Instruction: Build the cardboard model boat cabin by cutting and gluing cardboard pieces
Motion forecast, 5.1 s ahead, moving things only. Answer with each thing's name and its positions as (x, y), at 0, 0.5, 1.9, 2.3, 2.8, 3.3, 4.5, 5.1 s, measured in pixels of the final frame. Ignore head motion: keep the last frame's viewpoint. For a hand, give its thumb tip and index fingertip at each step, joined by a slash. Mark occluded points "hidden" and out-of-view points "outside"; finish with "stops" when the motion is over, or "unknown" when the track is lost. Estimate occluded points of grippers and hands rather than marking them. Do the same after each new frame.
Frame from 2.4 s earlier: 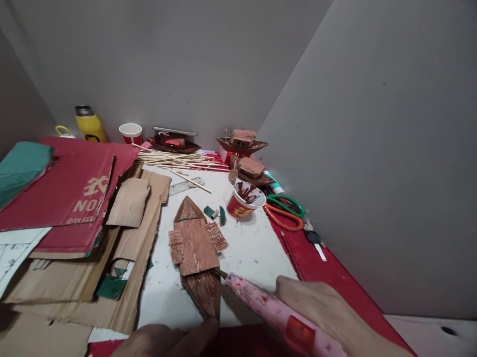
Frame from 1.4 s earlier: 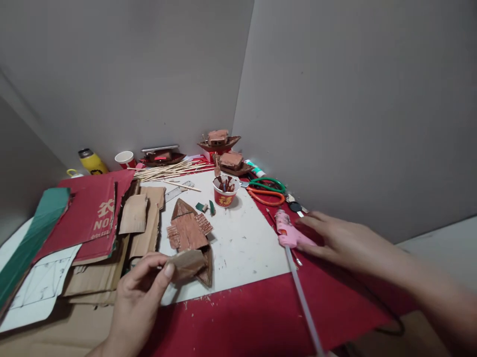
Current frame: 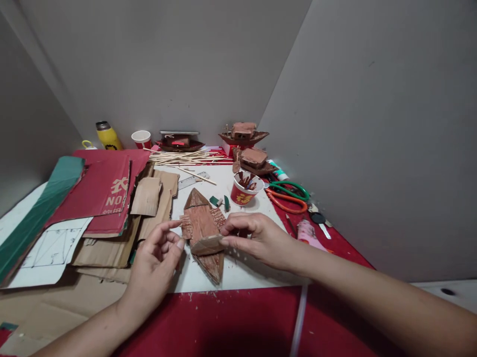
left hand: (183, 238)/(180, 225) (186, 241)/(185, 230) (191, 251)/(192, 256) (192, 252)/(195, 250) (204, 240)/(204, 245) (206, 238)/(204, 249) (200, 241)/(201, 249) (201, 242)/(206, 246)
right hand: (220, 240)/(225, 245) (221, 241)/(227, 248) (222, 244)/(221, 240) (218, 240)/(219, 242) (218, 239)/(217, 245) (217, 239)/(216, 244) (213, 238)/(212, 243) (210, 242)/(200, 232)

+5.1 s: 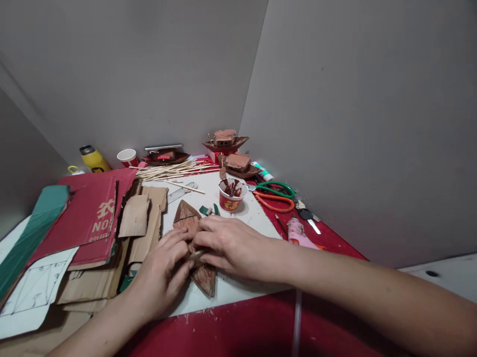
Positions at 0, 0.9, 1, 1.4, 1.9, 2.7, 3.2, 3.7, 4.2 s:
small brown and green cardboard panel: (197, 257) (192, 261) (193, 262) (197, 262) (199, 261) (204, 267) (199, 290) (201, 315) (200, 312)
cardboard model boat with ribbed awnings: (192, 238) (192, 238) (192, 238) (192, 238) (192, 238) (190, 248) (184, 260) (187, 271) (184, 268)
left hand: (191, 260)/(195, 264) (164, 264)/(159, 272) (158, 261)/(150, 274) (161, 274)/(157, 258) (168, 260)/(170, 256) (175, 261)/(190, 243) (155, 276)/(166, 241) (167, 282)/(184, 262) (164, 285)/(180, 264)
right hand: (199, 259)/(188, 250) (201, 259)/(200, 259) (201, 261)/(199, 257) (200, 257)/(187, 223) (210, 242)/(212, 209) (219, 262)/(206, 214) (238, 310)/(243, 235) (216, 341)/(213, 349) (209, 343)/(205, 352)

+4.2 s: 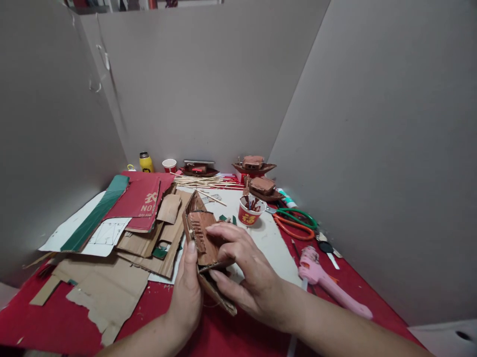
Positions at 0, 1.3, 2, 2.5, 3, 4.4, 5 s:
small brown and green cardboard panel: (214, 266) (214, 271) (204, 274) (202, 273) (201, 262) (205, 262) (209, 264)
right hand: (219, 271)/(218, 267) (234, 271)/(230, 278) (228, 272)/(226, 280) (228, 269)/(227, 279) (251, 274)/(243, 259) (233, 269)/(243, 278) (232, 264)/(232, 271)

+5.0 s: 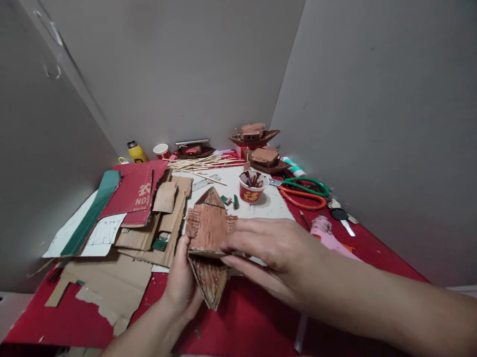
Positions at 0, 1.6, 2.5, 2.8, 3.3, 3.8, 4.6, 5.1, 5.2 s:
small brown and green cardboard panel: (206, 254) (209, 260) (212, 274) (210, 271) (213, 270) (212, 268) (192, 248) (187, 278) (179, 297)
cardboard model boat with ribbed awnings: (209, 237) (210, 238) (212, 244) (211, 243) (209, 244) (209, 244) (194, 231) (182, 241) (180, 250)
left hand: (192, 231)/(209, 223) (194, 232)/(209, 224) (198, 240)/(206, 241) (201, 244)/(209, 235) (195, 237)/(207, 240) (199, 238)/(201, 232) (179, 230)/(195, 215) (158, 246)/(175, 225) (154, 245)/(175, 226)
right hand: (226, 257)/(227, 263) (232, 260)/(224, 259) (223, 273)/(229, 285) (218, 271)/(228, 287) (233, 270)/(235, 284) (226, 264)/(228, 282) (315, 227)/(311, 228) (334, 221)/(340, 224) (323, 210)/(327, 207)

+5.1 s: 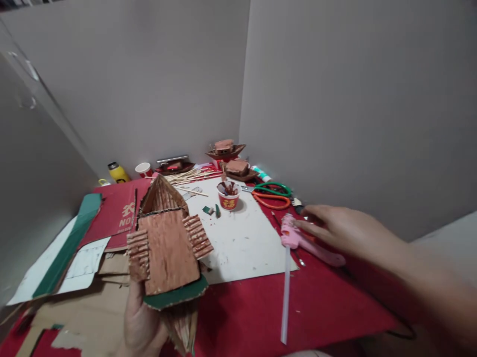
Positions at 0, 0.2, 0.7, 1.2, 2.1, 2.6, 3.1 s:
small brown and green cardboard panel: (177, 295) (170, 316) (170, 269) (166, 268) (173, 282) (172, 291) (171, 301)
cardboard model boat with ribbed awnings: (169, 258) (168, 267) (168, 252) (163, 249) (170, 260) (165, 263) (159, 266)
scissors with green and orange handles: (269, 193) (269, 193) (269, 193) (263, 191) (273, 199) (303, 214) (284, 264)
left hand: (146, 267)/(161, 242) (141, 266)/(161, 243) (155, 249)/(167, 238) (150, 257)/(159, 235) (147, 263)/(158, 236) unknown
right hand: (295, 219)/(301, 220) (286, 210)/(289, 207) (273, 206)/(275, 200) (271, 202)/(272, 195) (276, 202)/(278, 198) (292, 214)/(293, 211) (289, 289)/(268, 250)

